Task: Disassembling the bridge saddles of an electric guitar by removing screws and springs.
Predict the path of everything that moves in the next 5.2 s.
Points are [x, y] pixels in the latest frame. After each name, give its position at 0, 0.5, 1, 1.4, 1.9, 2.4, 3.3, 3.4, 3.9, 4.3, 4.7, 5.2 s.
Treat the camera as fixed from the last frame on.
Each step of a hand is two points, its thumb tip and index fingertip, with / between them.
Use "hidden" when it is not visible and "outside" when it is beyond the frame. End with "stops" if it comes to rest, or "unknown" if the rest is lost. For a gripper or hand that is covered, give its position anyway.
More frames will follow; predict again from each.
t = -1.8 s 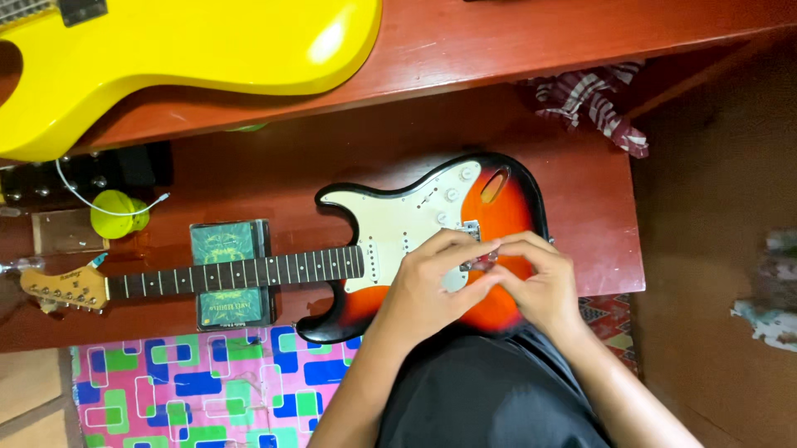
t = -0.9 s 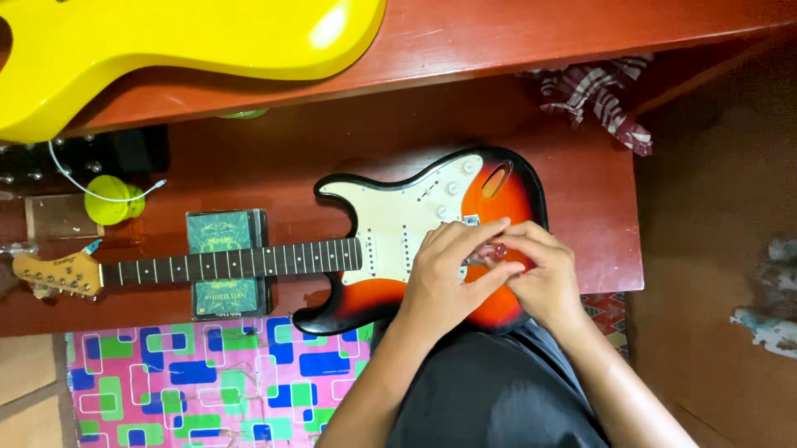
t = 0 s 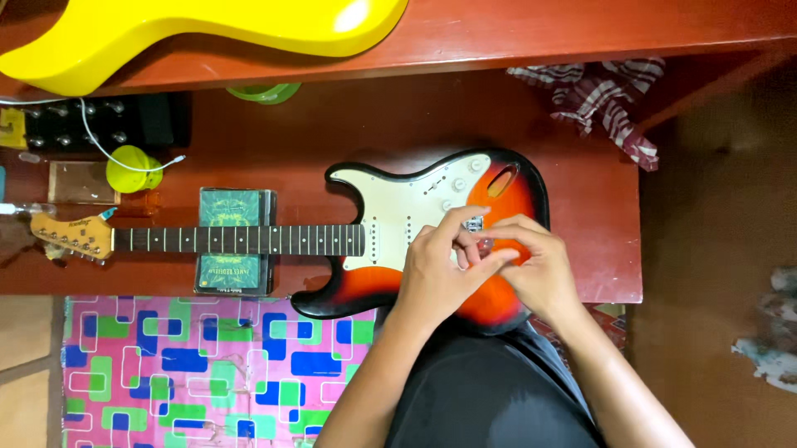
red-handled screwdriver: [482, 244] [482, 236] [483, 236] [483, 241] [482, 243] [485, 237] [485, 221] [488, 211] [484, 232] stops
left hand: [501, 252]/[484, 229] [498, 244]/[494, 219] [494, 241]/[496, 228] [495, 249]/[501, 234] [488, 250]/[490, 236] [495, 248]/[488, 223] [501, 232]/[494, 205] [497, 226]/[495, 209] [501, 245]/[493, 215] [497, 240]/[484, 214] [495, 243]/[492, 213] [460, 246]/[464, 230]
right hand: [480, 253]/[482, 236] [483, 253]/[484, 218] [484, 254]/[484, 222] [486, 255]/[487, 232] [475, 257]/[481, 236] [478, 248]/[479, 230] [490, 235]/[488, 205] [492, 236]/[493, 203] [485, 245]/[485, 220] [480, 247]/[478, 222] [487, 240]/[482, 220] [480, 240]/[482, 206]

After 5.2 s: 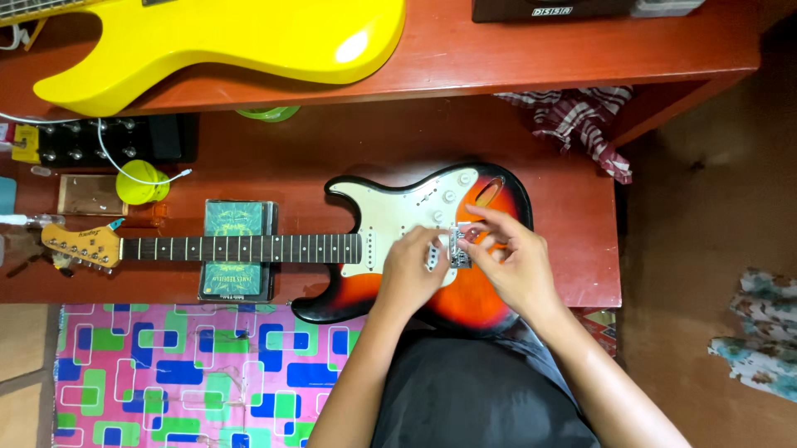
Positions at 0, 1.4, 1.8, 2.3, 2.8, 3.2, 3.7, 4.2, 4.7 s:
red-handled screwdriver: [471, 234] [403, 225] [329, 243] [357, 258] [490, 269] [480, 258] [480, 250] [471, 249] [468, 239]
left hand: [450, 252]/[453, 237] [282, 240]/[282, 235] [231, 228]/[232, 225] [234, 230]/[232, 223] [236, 220]/[239, 208] [438, 259]/[438, 256] [446, 256]/[445, 254] [438, 245]/[453, 233] [468, 244]/[476, 232]
right hand: [468, 246]/[468, 215] [411, 218]/[402, 209] [330, 236]/[334, 233] [364, 250]/[367, 244] [504, 259]/[489, 261] [482, 251]/[476, 254] [477, 246]/[472, 250] [467, 244]/[461, 242] [468, 250]/[464, 229]

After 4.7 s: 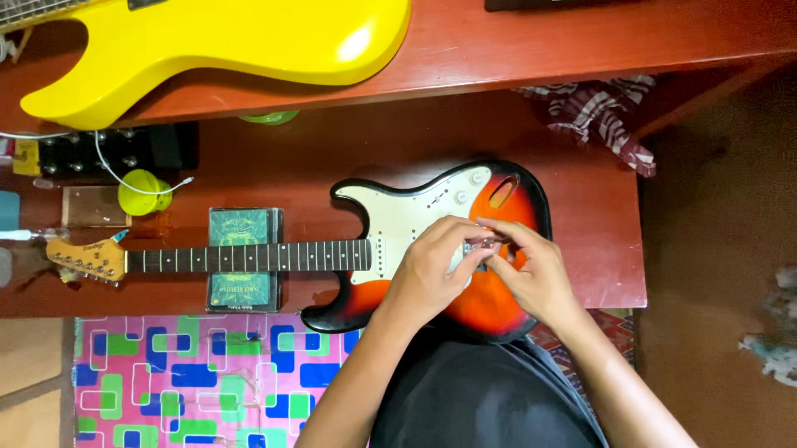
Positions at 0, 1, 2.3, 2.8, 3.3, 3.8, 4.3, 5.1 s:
left hand: [487, 251]/[495, 239] [488, 248]/[494, 237] [500, 261]/[500, 233] [488, 263]/[491, 251] [493, 268]/[487, 251] [502, 272]/[504, 250] [507, 259]/[515, 237] [492, 266]/[499, 248]
right hand: [485, 256]/[481, 233] [486, 254]/[489, 230] [491, 259]/[490, 230] [480, 268]/[482, 249] [483, 270]/[479, 251] [498, 270]/[497, 244] [507, 262]/[512, 230] [489, 269]/[493, 238]

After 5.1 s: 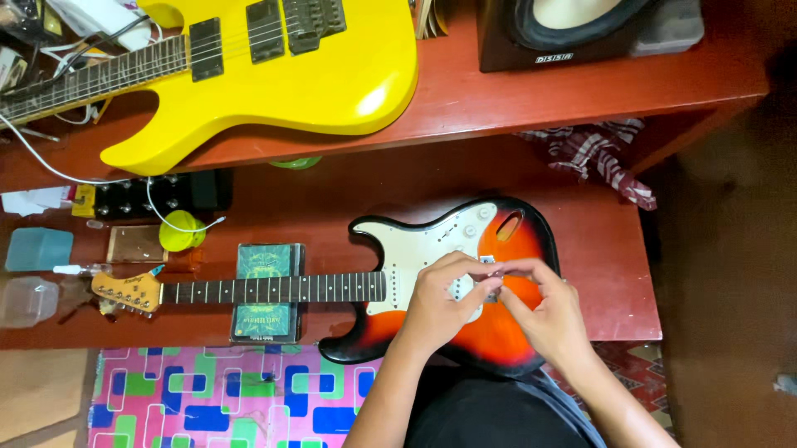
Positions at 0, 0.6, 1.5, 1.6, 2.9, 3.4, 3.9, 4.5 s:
left hand: [497, 288]/[502, 270] [497, 289]/[495, 269] [498, 275]/[501, 268] [501, 278]/[495, 266] [476, 287]/[475, 285] stops
right hand: [496, 293]/[497, 263] [496, 289]/[491, 266] [496, 288]/[493, 259] [490, 286]/[488, 264] [492, 270]/[490, 254] [487, 272]/[490, 253] [498, 264]/[492, 237] [479, 272]/[484, 259]

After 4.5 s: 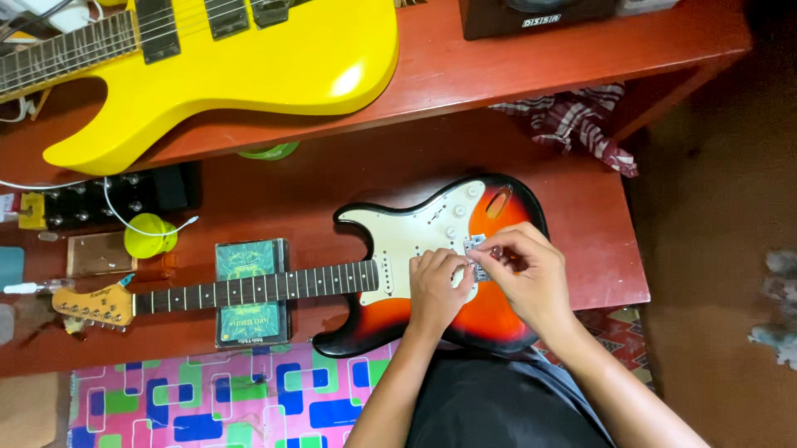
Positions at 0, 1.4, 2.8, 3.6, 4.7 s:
red-handled screwdriver: [493, 254] [475, 242] [474, 279] [501, 257] [487, 246]
left hand: [469, 267]/[467, 267] [448, 266]/[446, 262] [261, 245]/[272, 241] [466, 264]/[465, 261] [483, 246]/[495, 226]
right hand: [476, 252]/[480, 238] [485, 237]/[483, 217] [485, 276]/[488, 273] [499, 253]/[497, 253] [487, 252]/[483, 248]

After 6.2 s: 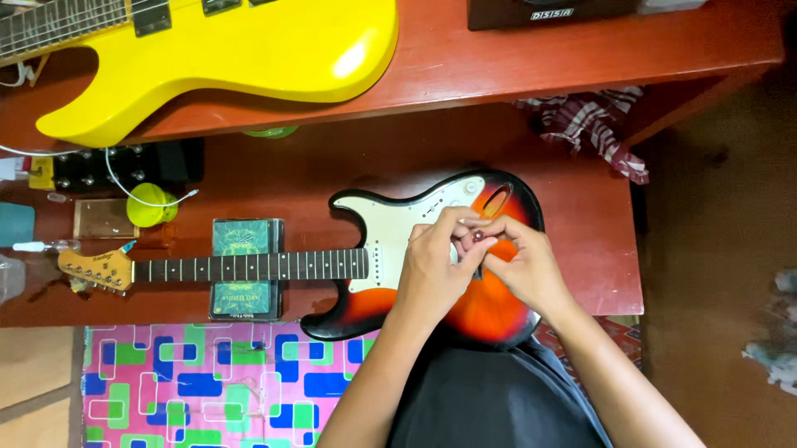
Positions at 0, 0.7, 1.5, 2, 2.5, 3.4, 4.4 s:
right hand: [481, 251]/[479, 238] [476, 251]/[474, 220] [481, 253]/[477, 223] [475, 259]/[476, 226] [469, 264]/[467, 242] [475, 256]/[475, 230] [473, 255]/[473, 239]

